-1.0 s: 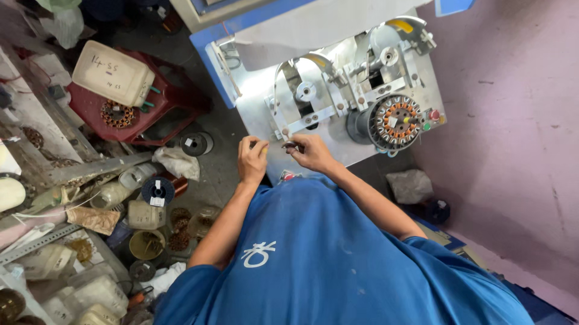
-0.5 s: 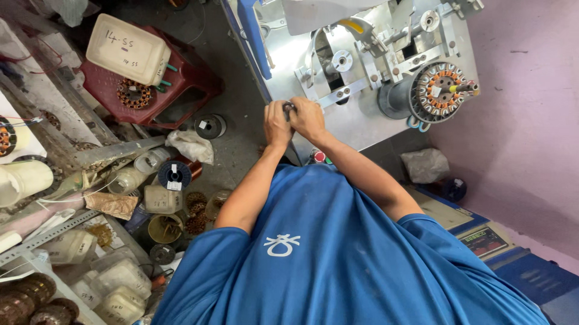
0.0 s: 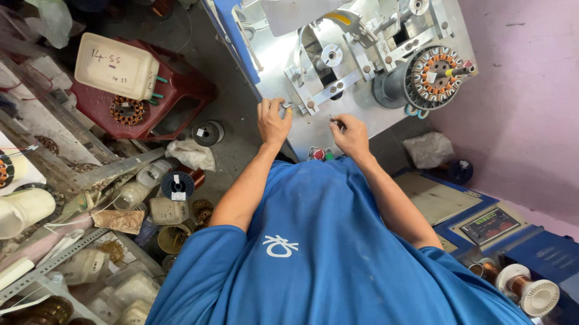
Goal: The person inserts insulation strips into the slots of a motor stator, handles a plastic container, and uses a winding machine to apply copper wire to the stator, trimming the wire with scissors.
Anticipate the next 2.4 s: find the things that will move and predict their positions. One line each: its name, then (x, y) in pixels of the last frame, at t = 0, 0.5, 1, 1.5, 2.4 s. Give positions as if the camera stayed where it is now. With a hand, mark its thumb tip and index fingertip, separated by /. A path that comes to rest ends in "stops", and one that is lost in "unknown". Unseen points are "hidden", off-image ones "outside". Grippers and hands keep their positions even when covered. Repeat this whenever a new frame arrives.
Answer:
small metal collar: (285, 106) (281, 112) (296, 132) (320, 113) (456, 56)
metal hex key: (334, 120) (361, 104) (377, 94) (377, 94) hidden
shiny cylindrical metal fixture: hidden hidden hidden outside (516, 105)
left hand: (290, 109)/(284, 101) (288, 113)/(279, 101) (301, 130)/(294, 120) (326, 108)/(323, 98) (470, 59)/(465, 46)

